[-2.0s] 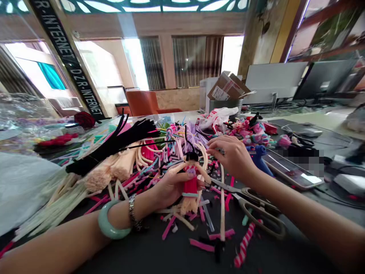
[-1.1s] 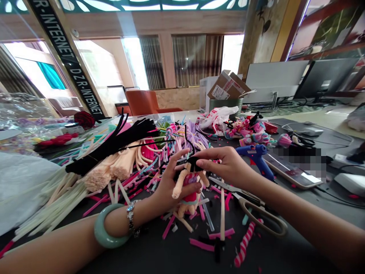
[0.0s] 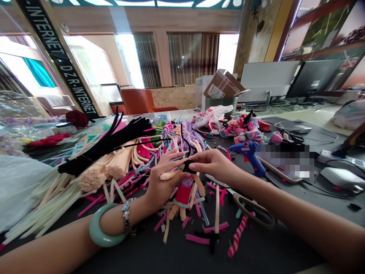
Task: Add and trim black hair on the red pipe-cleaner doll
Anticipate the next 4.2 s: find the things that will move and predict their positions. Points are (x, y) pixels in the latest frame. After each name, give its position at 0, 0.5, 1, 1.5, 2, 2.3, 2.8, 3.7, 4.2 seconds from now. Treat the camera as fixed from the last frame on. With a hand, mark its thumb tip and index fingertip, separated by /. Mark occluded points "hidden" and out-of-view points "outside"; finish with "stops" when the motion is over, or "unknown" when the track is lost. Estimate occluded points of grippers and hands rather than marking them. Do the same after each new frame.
red pipe-cleaner doll: (185, 190) (185, 195) (185, 196) (185, 199) (185, 198) (186, 196) (184, 199) (184, 199) (182, 195)
left hand: (189, 173)/(189, 160) (192, 180)/(186, 171) (194, 179)/(194, 165) (194, 180)/(197, 165) (192, 187)/(193, 152) (151, 158)/(196, 153) (194, 171)/(205, 168) (192, 168)/(200, 164) (189, 165)/(194, 164)
right hand: (189, 167)/(182, 166) (188, 174)/(183, 172) (188, 174)/(184, 173) (186, 175)/(184, 175) (187, 176)/(183, 172) (187, 175)/(186, 173) (180, 181)/(186, 173) (181, 179)/(183, 155) (252, 209)/(257, 197)

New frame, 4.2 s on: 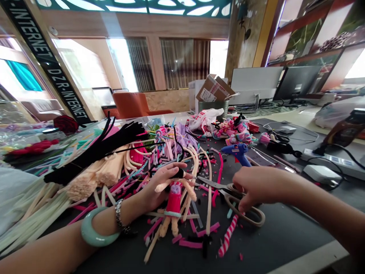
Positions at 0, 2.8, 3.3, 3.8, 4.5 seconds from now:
scissors with beige handles: (229, 194) (221, 181) (214, 177) (213, 179) (216, 183)
left hand: (180, 168)/(186, 167) (171, 170)/(186, 160) (170, 171)/(185, 163) (178, 174)/(187, 166) (179, 171)/(190, 172)
right hand: (242, 209)/(247, 196) (232, 194)/(222, 193) (226, 188)/(222, 189) (223, 197)/(224, 189) (223, 198)/(222, 193)

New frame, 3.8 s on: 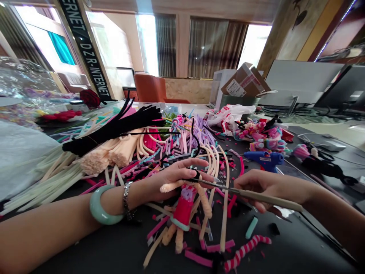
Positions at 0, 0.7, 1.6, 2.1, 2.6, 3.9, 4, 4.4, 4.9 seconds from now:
red pipe-cleaner doll: (185, 206) (185, 209) (188, 208) (190, 208) (189, 208) (191, 204) (191, 205) (190, 209) (192, 212)
scissors with beige handles: (245, 194) (250, 199) (249, 198) (250, 198) (248, 197) (255, 198) stops
left hand: (196, 174)/(207, 166) (199, 171)/(210, 173) (186, 183)/(210, 176) (190, 192)/(211, 181) (189, 157)/(200, 154) (210, 190)/(224, 163) (210, 191)/(228, 171) (211, 190)/(219, 187) (211, 191)/(217, 185)
right hand: (251, 216)/(250, 205) (250, 217)/(245, 208) (252, 215)/(245, 208) (251, 214)/(245, 208) (251, 214)/(245, 207) (262, 218)/(250, 209) (262, 219)/(252, 210) (260, 218)/(248, 207) (272, 238)/(250, 205)

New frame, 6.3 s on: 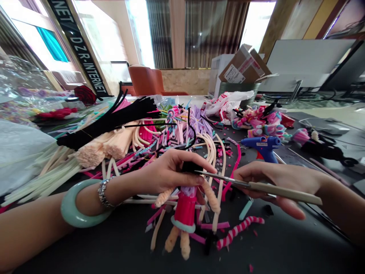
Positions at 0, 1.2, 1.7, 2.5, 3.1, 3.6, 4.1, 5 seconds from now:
scissors with beige handles: (252, 186) (251, 189) (246, 187) (249, 189) (250, 190) (251, 191) (248, 189) (253, 195)
left hand: (205, 183)/(213, 173) (208, 188)/(217, 178) (207, 185)/(214, 178) (206, 179)/(213, 172) (213, 188)/(221, 180) (210, 189)/(222, 177) (206, 187)/(219, 175) (207, 188)/(220, 174)
right hand: (268, 221)/(254, 194) (251, 208)/(246, 200) (249, 205)/(242, 198) (262, 214)/(243, 197) unknown

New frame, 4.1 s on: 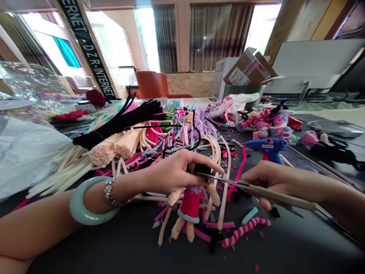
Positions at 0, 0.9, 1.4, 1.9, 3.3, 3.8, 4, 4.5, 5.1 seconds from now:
scissors with beige handles: (253, 189) (259, 195) (257, 197) (256, 198) (255, 194) (253, 197) (251, 196) (246, 193) (260, 186)
left hand: (212, 186)/(224, 175) (213, 186)/(225, 174) (216, 189)/(229, 177) (208, 189)/(231, 179) (209, 185)/(224, 172) (202, 188)/(225, 173) (205, 189)/(226, 174) (209, 188)/(223, 173) (215, 182)/(219, 166)
right hand: (254, 211)/(260, 206) (309, 268)/(267, 208) unknown

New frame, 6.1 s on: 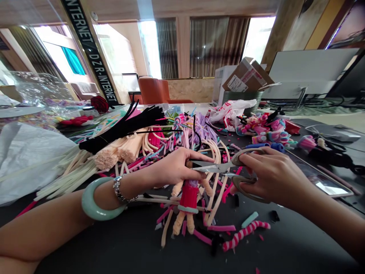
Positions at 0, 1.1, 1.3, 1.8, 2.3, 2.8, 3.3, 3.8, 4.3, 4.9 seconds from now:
red pipe-cleaner doll: (190, 195) (189, 195) (189, 196) (189, 192) (189, 187) (190, 189) (189, 191) stops
scissors with beige handles: (233, 168) (230, 170) (230, 170) (229, 167) (232, 163) (229, 165) (226, 169) (223, 170) (224, 171) (233, 161)
left hand: (210, 179)/(218, 163) (207, 180)/(215, 169) (208, 180)/(212, 169) (208, 173)/(211, 165) (205, 167)/(209, 160) (205, 172)/(209, 165) (204, 174)/(210, 166) (205, 177)/(212, 168) (206, 177)/(212, 169) (205, 174)/(210, 165)
right hand: (236, 175)/(240, 167) (236, 168)/(243, 169) (236, 167)/(242, 168) (231, 170)/(239, 166) (232, 171)/(243, 162) (237, 167)/(240, 163) (236, 170)/(237, 167) (229, 171)/(233, 168) (230, 172)/(236, 172) (226, 173)/(238, 163)

